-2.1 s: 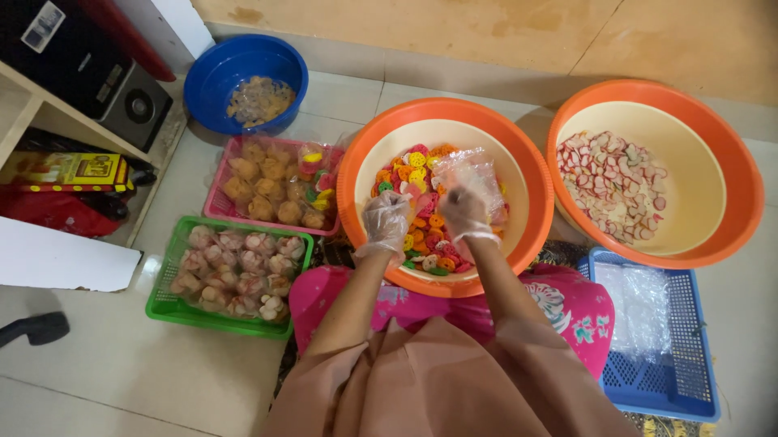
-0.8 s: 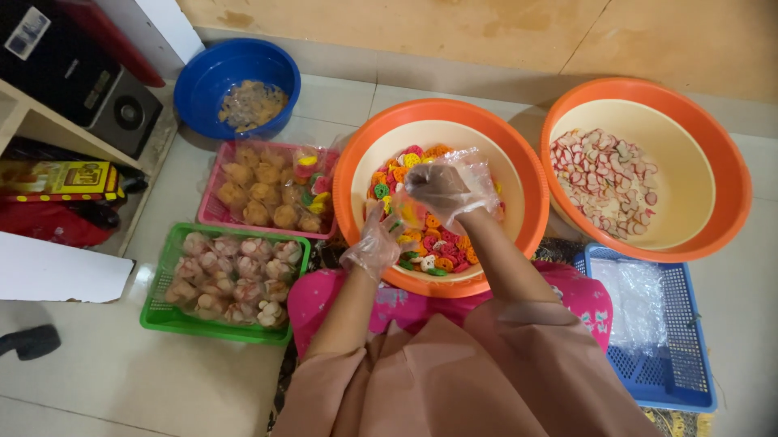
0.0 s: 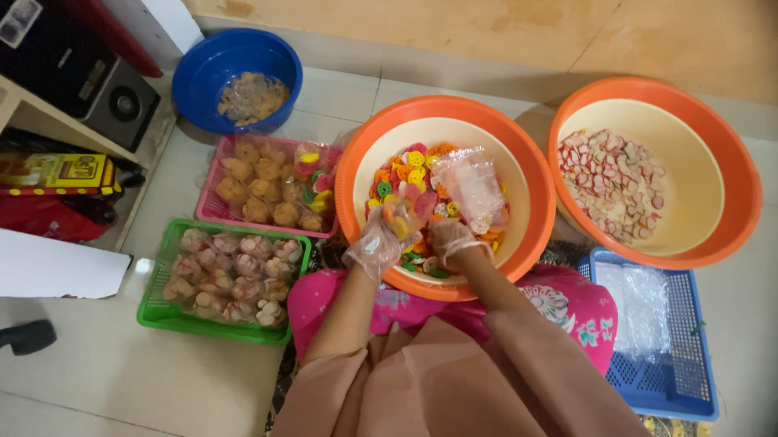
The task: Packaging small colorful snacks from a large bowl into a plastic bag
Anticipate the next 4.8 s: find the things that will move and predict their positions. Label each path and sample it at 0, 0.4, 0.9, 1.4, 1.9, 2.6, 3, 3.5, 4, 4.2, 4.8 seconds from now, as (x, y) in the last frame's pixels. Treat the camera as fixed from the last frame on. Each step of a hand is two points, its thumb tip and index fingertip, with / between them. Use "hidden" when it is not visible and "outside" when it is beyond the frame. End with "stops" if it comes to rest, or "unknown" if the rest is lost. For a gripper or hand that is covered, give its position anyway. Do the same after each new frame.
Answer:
right hand: (442, 238)/(445, 240) (437, 249)/(441, 241) (460, 181)/(456, 180) (428, 196)/(430, 185) (436, 186)/(438, 187) (432, 196)/(429, 199) (419, 199)/(419, 206) (430, 187)/(424, 187) (444, 239)/(446, 231) (445, 235)/(445, 232) (422, 186)/(416, 191)

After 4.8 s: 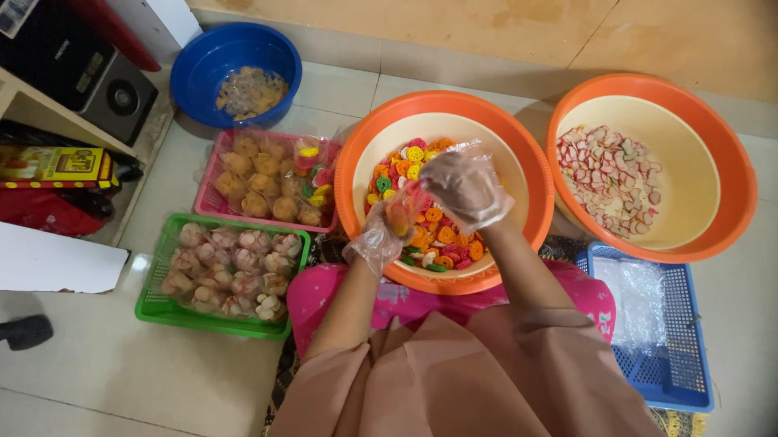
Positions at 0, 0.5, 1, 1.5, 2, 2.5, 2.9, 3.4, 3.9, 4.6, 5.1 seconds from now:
right hand: (425, 180)/(419, 186) (435, 178)/(426, 175) (470, 217)/(477, 210) (463, 226)/(471, 205) (456, 241)/(462, 212) (453, 219)/(456, 211) (428, 186)/(428, 181) (425, 198)/(409, 187) (405, 236)/(404, 226) (437, 176)/(440, 163) (427, 182)/(423, 181)

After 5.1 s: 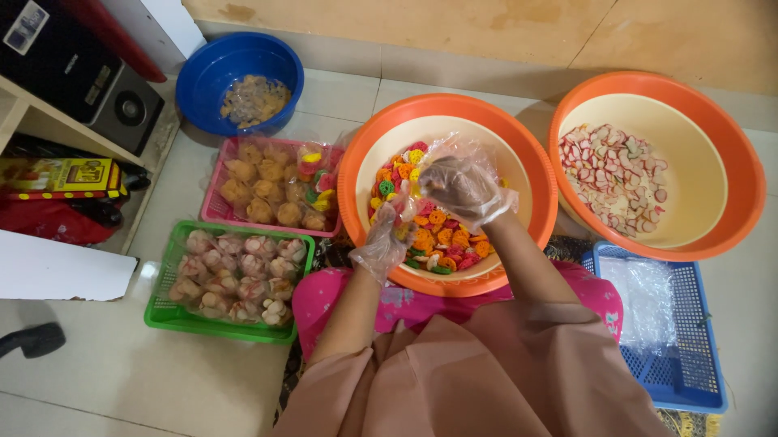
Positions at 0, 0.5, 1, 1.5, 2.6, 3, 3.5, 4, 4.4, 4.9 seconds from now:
right hand: (425, 183)/(420, 182) (414, 180)/(416, 179) (410, 186)/(411, 187) (421, 179)/(419, 183) (421, 243)/(427, 240) (443, 185)/(442, 189) (419, 178)/(426, 187) (439, 152)/(436, 150) (429, 229)/(434, 224) (448, 217)/(453, 221)

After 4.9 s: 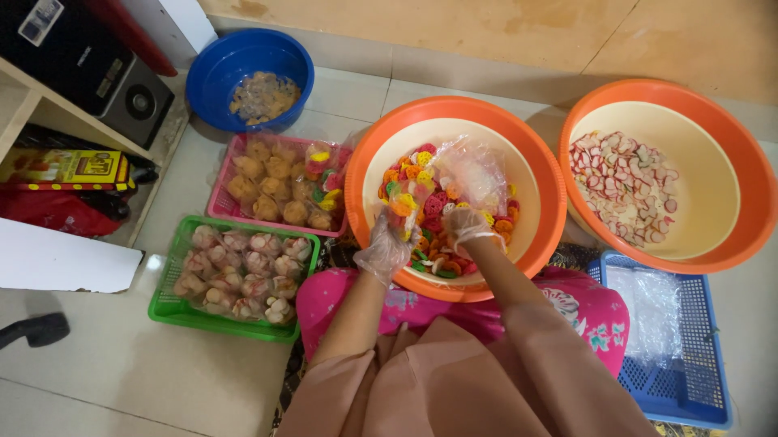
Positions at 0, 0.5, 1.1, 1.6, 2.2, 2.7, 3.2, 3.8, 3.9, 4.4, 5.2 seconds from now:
small clear plastic snack bag: (405, 209) (404, 212) (406, 214) (409, 222) (404, 227) (330, 193) (312, 187) (316, 186) (316, 175) stops
left hand: (383, 202)/(399, 210) (383, 201)/(397, 210) (375, 198)/(396, 201) (381, 207)/(405, 207) (405, 195)/(399, 197) (320, 160)/(316, 168) (306, 162)/(302, 175) (325, 165)/(318, 168) (337, 162)/(328, 165) (436, 211)/(428, 206) (429, 217)/(425, 213)
right hand: (454, 220)/(459, 223) (428, 175)/(422, 168) (415, 206)/(422, 209) (445, 176)/(414, 180) (412, 194)/(407, 193) (343, 189)/(347, 178) (320, 194)/(333, 190) (331, 186)/(332, 177) (339, 184)/(338, 176) (444, 200)/(446, 199) (480, 196)/(492, 193)

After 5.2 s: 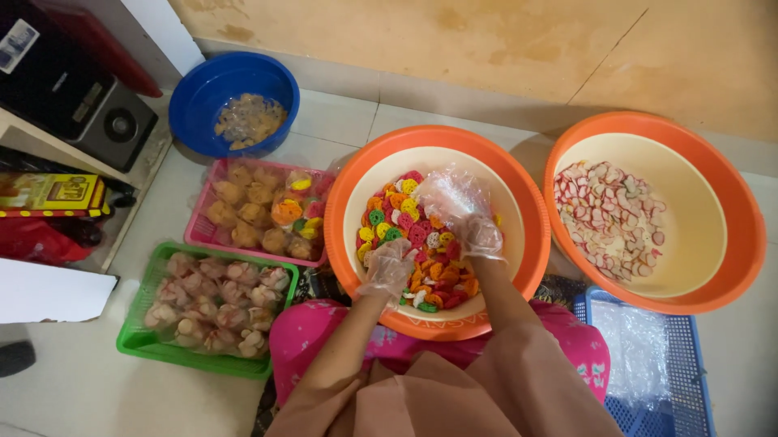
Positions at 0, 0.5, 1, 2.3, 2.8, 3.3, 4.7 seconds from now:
small clear plastic snack bag: (447, 202) (430, 201) (417, 225) (418, 247) (426, 245) (413, 246) (406, 244)
left hand: (411, 252)/(408, 247) (421, 227)/(405, 207) (405, 236)/(413, 220) (406, 241)/(401, 249) (416, 238)/(409, 241) (413, 245)/(414, 246) (401, 227)/(393, 238)
right hand: (465, 228)/(476, 225) (438, 214)/(439, 219) (415, 228)/(410, 220) (493, 242)/(499, 244) (448, 218)/(452, 207) (412, 236)/(411, 235) (425, 253)/(419, 259)

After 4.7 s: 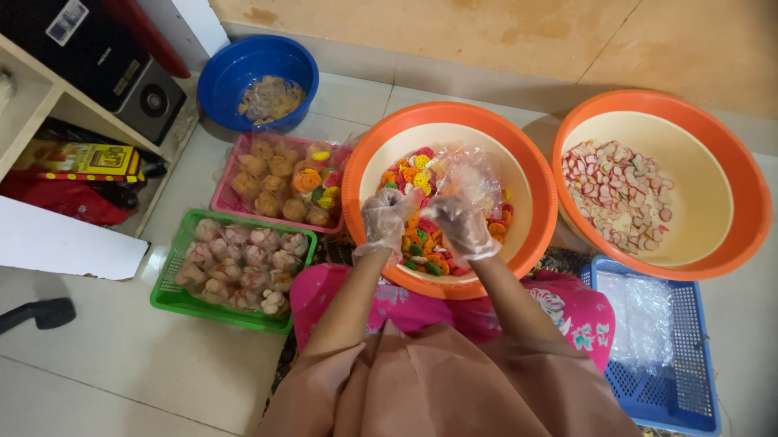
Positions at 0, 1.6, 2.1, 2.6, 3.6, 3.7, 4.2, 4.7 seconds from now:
small clear plastic snack bag: (418, 209) (422, 210) (414, 226) (411, 225) (411, 216) stops
left hand: (414, 193)/(406, 204) (409, 190)/(411, 196) (392, 197)/(403, 208) stops
right hand: (436, 215)/(431, 222) (447, 207)/(451, 211) (445, 226)/(426, 213) (446, 208)/(447, 195) (451, 268)/(453, 262) (443, 238)/(451, 239) (415, 201)/(425, 199) (422, 241)/(420, 231)

